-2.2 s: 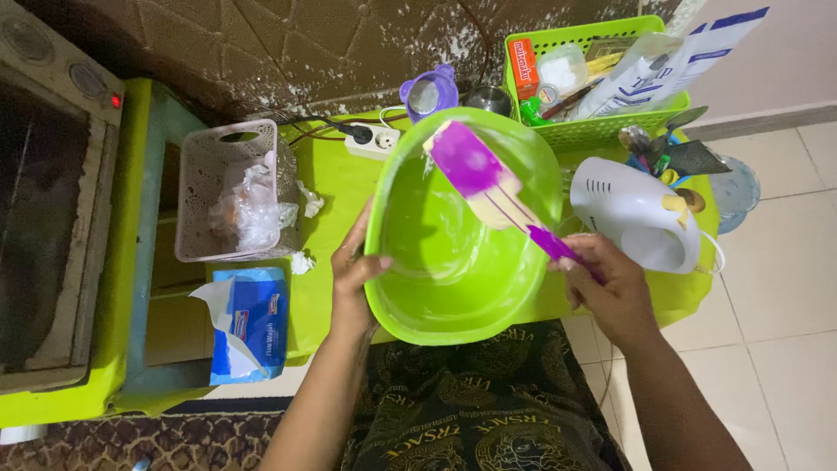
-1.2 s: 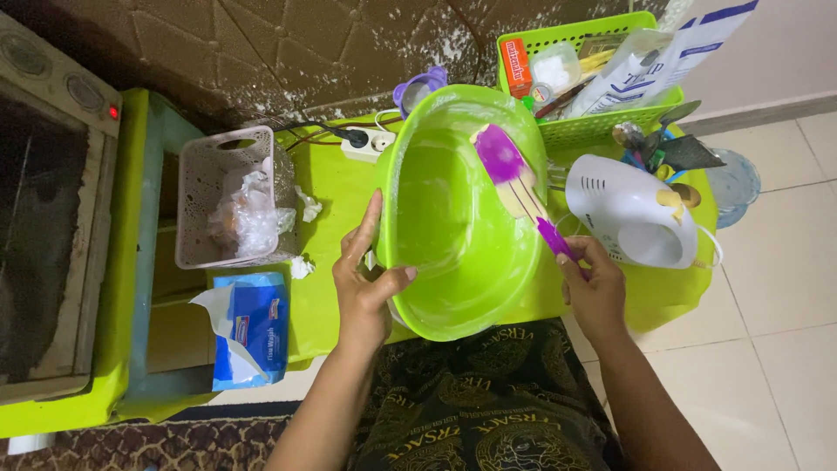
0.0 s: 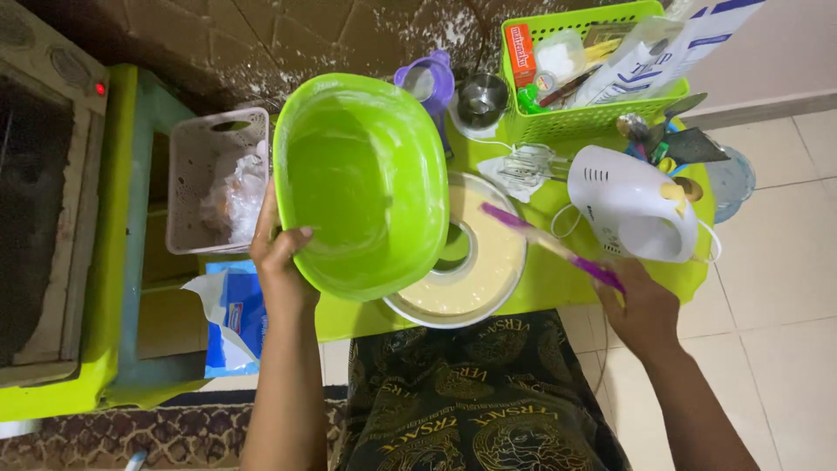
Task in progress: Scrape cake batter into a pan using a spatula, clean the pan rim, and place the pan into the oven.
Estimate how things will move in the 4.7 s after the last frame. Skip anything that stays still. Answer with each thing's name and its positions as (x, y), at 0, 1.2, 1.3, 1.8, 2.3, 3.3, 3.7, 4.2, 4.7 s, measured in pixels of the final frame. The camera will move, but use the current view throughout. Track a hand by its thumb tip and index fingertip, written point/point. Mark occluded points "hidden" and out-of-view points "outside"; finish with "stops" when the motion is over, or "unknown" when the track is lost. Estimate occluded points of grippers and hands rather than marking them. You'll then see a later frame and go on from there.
green plastic mixing bowl: (361, 187) (426, 203) (436, 204) (461, 208) (460, 205) (442, 207) (464, 228) (383, 204) (364, 196)
purple silicone spatula: (549, 243) (510, 213) (505, 206) (486, 196) (451, 207) (523, 180) (505, 189) (527, 224) (585, 283)
left hand: (301, 235)/(282, 170) (375, 266)/(338, 192) (384, 272)/(348, 194) (406, 289)/(373, 198) (377, 284)/(375, 204) (348, 248)/(361, 193) (366, 262)/(383, 201) (301, 239)/(310, 198) (281, 238)/(298, 201)
right hand: (596, 285)/(601, 265) (557, 269)/(556, 244) (547, 267)/(547, 244) (527, 252)/(531, 233) (519, 255)/(505, 239) (575, 226)/(574, 208) (566, 222)/(563, 204) (585, 263)/(579, 245) (645, 326)/(618, 301)

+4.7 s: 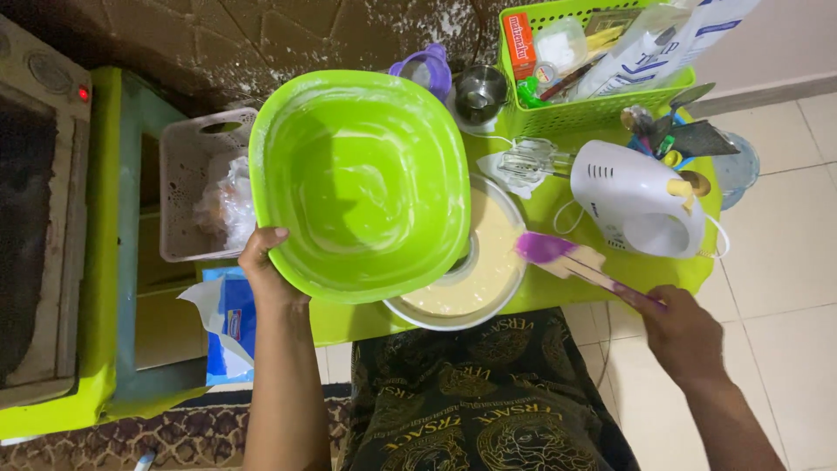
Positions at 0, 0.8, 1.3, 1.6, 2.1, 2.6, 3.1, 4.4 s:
green plastic mixing bowl: (360, 187) (438, 208) (452, 210) (459, 217) (458, 212) (428, 184) (448, 190) (457, 205)
purple silicone spatula: (586, 271) (543, 215) (522, 196) (527, 187) (496, 214) (505, 222) (459, 244) (455, 236)
left hand: (276, 232)/(293, 195) (340, 261)/(348, 183) (388, 300)/(364, 196) (376, 300)/(365, 194) (352, 278)/(365, 186) (334, 258)/(333, 167) (359, 267)/(345, 178) (345, 264)/(361, 205)
right hand: (646, 312)/(620, 287) (616, 237)/(618, 221) (587, 229)/(582, 226) (602, 217)/(600, 208) (588, 214)/(583, 203) (585, 223)/(593, 223) (534, 251)/(531, 245) (528, 234)/(528, 222)

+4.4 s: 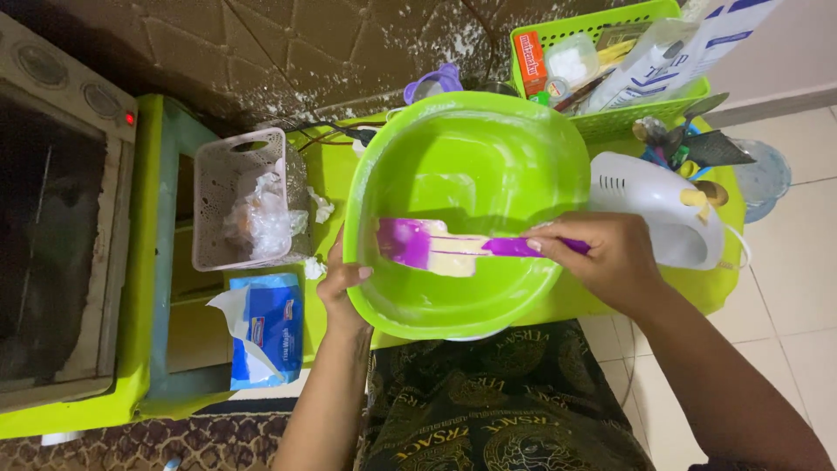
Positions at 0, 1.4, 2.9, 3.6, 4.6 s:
green plastic mixing bowl: (466, 216) (462, 219) (437, 199) (475, 216) (363, 196)
purple silicone spatula: (464, 246) (473, 210) (525, 226) (477, 242) (554, 234)
left hand: (357, 272)/(374, 216) (352, 267)/(373, 226) (339, 259)/(356, 214) (373, 257)/(390, 193) (275, 246)/(294, 211)
right hand: (535, 245)/(536, 233) (540, 217)/(540, 204) (595, 227)/(601, 213) (542, 236)/(541, 228) (630, 264)/(627, 258)

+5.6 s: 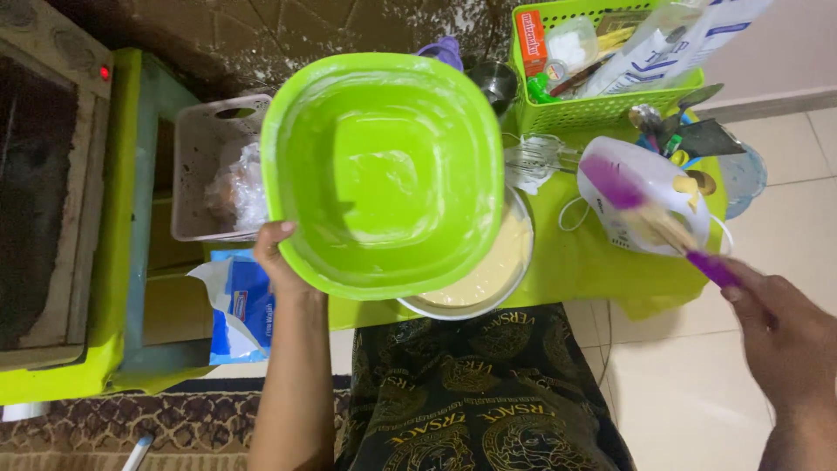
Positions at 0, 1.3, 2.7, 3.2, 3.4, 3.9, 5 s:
green plastic mixing bowl: (382, 175) (395, 229) (403, 189) (411, 139) (410, 120) (426, 137) (326, 175)
purple silicone spatula: (660, 225) (419, 160) (473, 168) (483, 169) (470, 181) (437, 240) (542, 231)
left hand: (285, 225)/(305, 192) (360, 123)/(386, 152) (353, 118)/(371, 135) (344, 149)/(336, 62) (352, 161)/(321, 60) (380, 196)/(336, 109) (253, 240)/(274, 207)
right hand: (726, 287)/(730, 258) (512, 154)/(492, 135) (556, 204)/(540, 169) (563, 199)/(554, 184) (547, 207)/(542, 197) (491, 263)/(477, 256) (595, 275)/(594, 265)

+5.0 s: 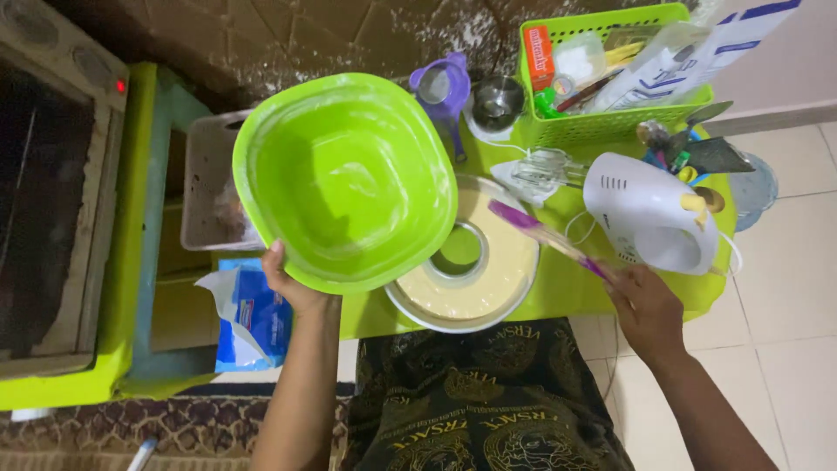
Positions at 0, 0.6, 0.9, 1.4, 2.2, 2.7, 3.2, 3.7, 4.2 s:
green plastic mixing bowl: (345, 183) (359, 191) (363, 189) (461, 225) (498, 227) (506, 241) (477, 211) (481, 208) (450, 210)
purple silicone spatula: (556, 242) (580, 289) (630, 282) (551, 191) (517, 232) (503, 249) (569, 243) (526, 262) (501, 234)
left hand: (274, 245)/(295, 213) (271, 249)/(296, 218) (278, 248)/(301, 215) (354, 237)/(390, 223) (384, 237)/(422, 228) (393, 259)/(419, 217) (369, 250)/(386, 189) (387, 247)/(393, 183) (369, 247)/(365, 209)
right hand: (609, 287)/(608, 277) (639, 331)/(620, 310) (701, 338)/(699, 324) (622, 240)/(620, 225) (599, 260)/(596, 241) (573, 260)/(578, 248) (648, 252)/(652, 234) (591, 269)/(599, 257) (571, 260)/(566, 267)

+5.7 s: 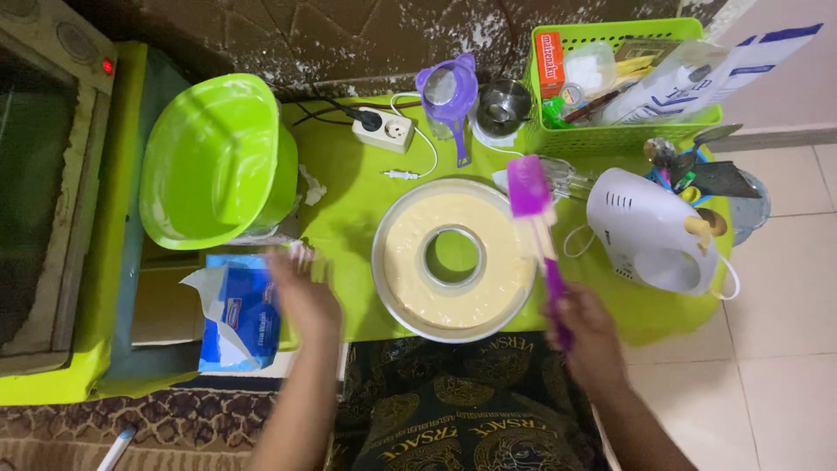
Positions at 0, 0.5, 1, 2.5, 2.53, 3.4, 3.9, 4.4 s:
purple silicone spatula: (541, 242) (476, 216) (507, 236) (481, 238) (484, 237) (486, 244) (517, 274) (495, 272)
left hand: (271, 261)/(277, 243) (461, 272)/(471, 265) (479, 286)/(483, 276) (455, 285)/(468, 290) (457, 286)/(470, 291) (456, 287)/(467, 294) (477, 307)/(474, 319) (463, 304)/(467, 307)
right hand: (561, 303)/(554, 285) (507, 308)/(508, 272) (520, 301)/(487, 273) (571, 298)/(550, 259) (565, 297)/(542, 259) (571, 312)/(547, 269) (534, 296)/(496, 267) (541, 284)/(494, 252)

